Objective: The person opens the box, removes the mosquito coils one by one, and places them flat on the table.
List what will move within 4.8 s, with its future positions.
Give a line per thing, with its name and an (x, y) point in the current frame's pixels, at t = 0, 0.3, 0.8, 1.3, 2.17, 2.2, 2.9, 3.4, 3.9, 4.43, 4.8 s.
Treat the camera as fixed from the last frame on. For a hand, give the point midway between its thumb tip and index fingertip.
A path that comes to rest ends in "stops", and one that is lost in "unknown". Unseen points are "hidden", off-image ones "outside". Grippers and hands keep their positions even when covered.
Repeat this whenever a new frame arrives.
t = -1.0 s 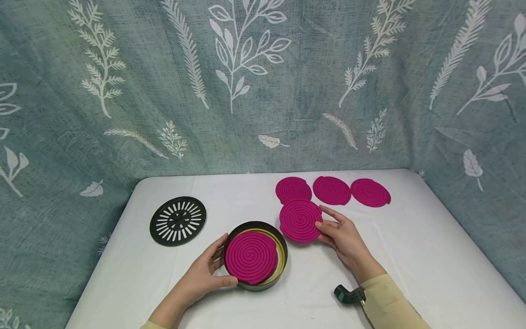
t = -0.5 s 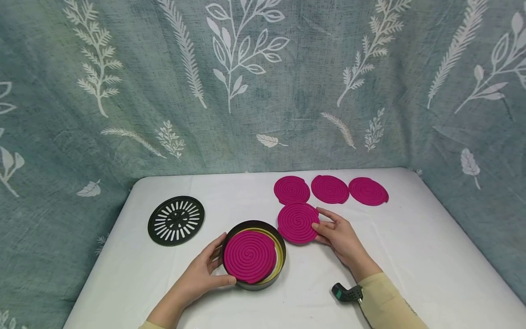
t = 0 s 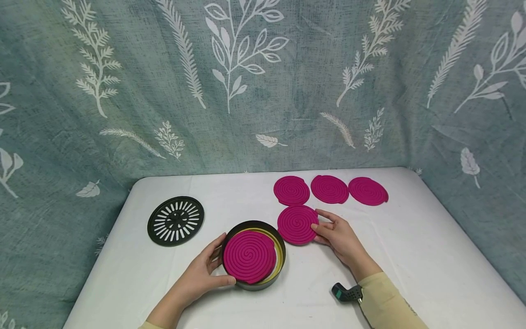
right hand: (318, 215) (318, 216) (319, 217) (319, 217) (328, 217) (328, 217) (333, 223) (326, 226) (309, 221) (283, 220) (267, 222)

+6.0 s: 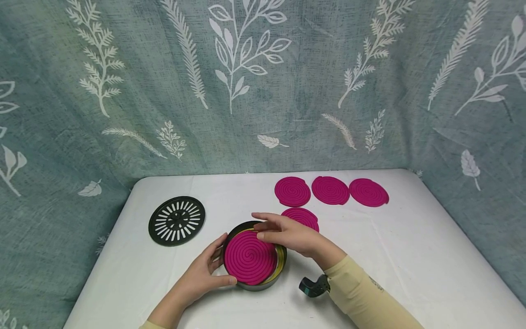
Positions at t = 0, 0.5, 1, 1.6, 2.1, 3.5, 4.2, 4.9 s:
magenta spiral mosquito coil: (250, 256) (248, 256) (248, 255) (249, 255) (250, 255) (251, 247) (270, 234) (299, 227)
right hand: (261, 223) (262, 219) (263, 220) (264, 222) (265, 230) (271, 229) (292, 220) (321, 217)

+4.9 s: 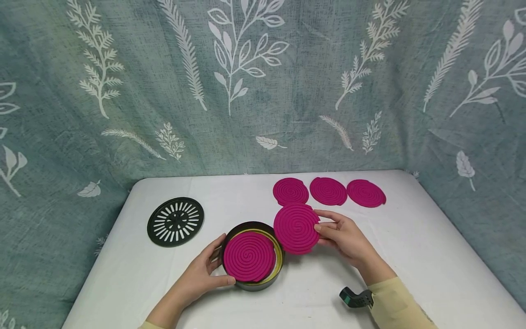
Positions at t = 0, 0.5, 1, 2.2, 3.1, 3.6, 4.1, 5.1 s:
magenta spiral mosquito coil: (297, 228) (318, 227) (330, 227) (344, 223) stops
right hand: (319, 217) (339, 220) (350, 222) (365, 222) (364, 222) (365, 223) (366, 223) (374, 223)

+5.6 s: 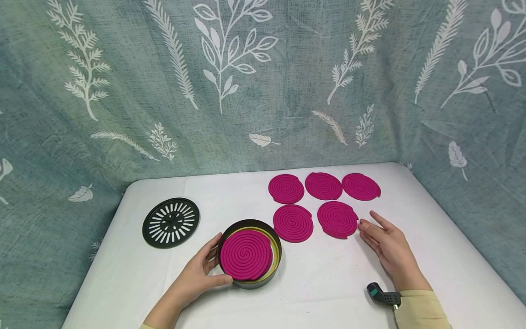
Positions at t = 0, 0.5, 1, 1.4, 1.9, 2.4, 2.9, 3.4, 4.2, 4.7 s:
right hand: (369, 216) (368, 217) (368, 214) (356, 212) (324, 210) (297, 211) (278, 214) (265, 218) (253, 221) (254, 217)

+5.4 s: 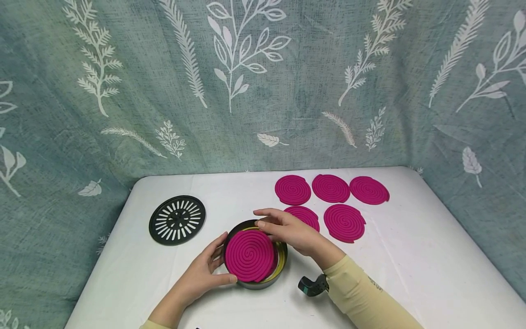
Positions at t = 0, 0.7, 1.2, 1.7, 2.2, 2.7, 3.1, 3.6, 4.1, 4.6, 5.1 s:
magenta spiral mosquito coil: (250, 255) (250, 256) (251, 256) (250, 256) (250, 257) (253, 250) (261, 242) (273, 234) (293, 228) (316, 224) (338, 223)
right hand: (262, 217) (264, 222) (264, 226) (264, 233) (264, 237) (269, 230) (278, 224) (293, 218) (313, 216) (336, 215) (359, 215)

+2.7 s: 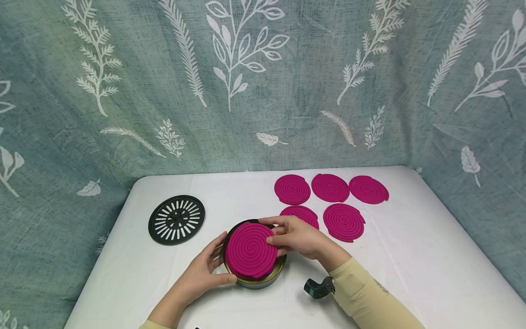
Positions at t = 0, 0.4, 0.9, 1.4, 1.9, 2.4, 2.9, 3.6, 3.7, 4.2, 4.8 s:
magenta spiral mosquito coil: (252, 249) (260, 241) (273, 233) (293, 227) (316, 223) (338, 222) (357, 221) (373, 220) (375, 220) (385, 222) (390, 223)
right hand: (269, 229) (278, 223) (292, 217) (312, 214) (336, 213) (359, 214) (376, 214) (393, 216) (395, 216) (407, 220) (413, 222)

